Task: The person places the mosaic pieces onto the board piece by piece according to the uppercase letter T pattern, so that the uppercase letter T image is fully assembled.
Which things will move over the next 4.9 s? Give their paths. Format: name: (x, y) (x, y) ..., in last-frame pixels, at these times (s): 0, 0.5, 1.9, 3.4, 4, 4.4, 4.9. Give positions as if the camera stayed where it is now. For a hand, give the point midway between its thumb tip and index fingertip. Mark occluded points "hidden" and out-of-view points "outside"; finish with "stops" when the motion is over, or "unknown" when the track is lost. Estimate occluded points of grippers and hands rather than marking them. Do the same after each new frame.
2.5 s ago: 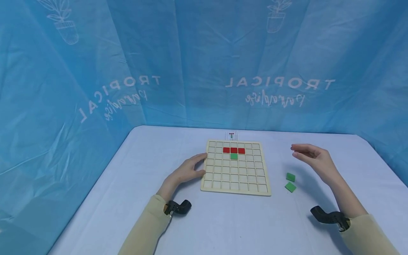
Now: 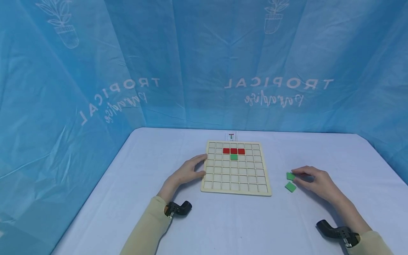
green square mosaic tile: (291, 176) (292, 172) (257, 146) (234, 156) (235, 160) (234, 163) (234, 164)
right hand: (287, 176) (289, 172) (254, 145) (232, 153) (232, 159) stops

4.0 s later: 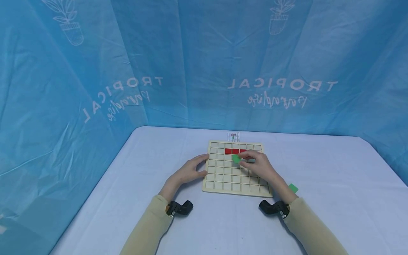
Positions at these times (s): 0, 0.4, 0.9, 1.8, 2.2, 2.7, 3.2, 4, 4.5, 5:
green square mosaic tile: (293, 188) (293, 188) (293, 188) (293, 188) (293, 188) (293, 188) (293, 188) (293, 188) (292, 188) (291, 179)
right hand: (233, 159) (232, 161) (232, 162) (236, 151) (257, 151) (285, 161) (287, 171) (284, 184) (284, 185) (286, 177)

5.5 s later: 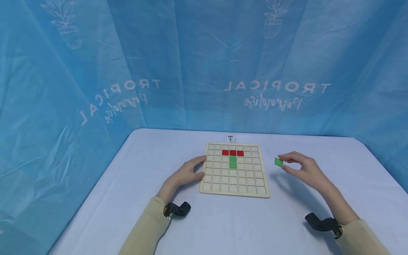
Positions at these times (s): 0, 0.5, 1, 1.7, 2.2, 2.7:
green square mosaic tile: (279, 162) (260, 158) (245, 157) (236, 161) (234, 166) (234, 171)
right hand: (275, 162) (256, 158) (241, 157) (232, 160) (230, 166) (229, 170)

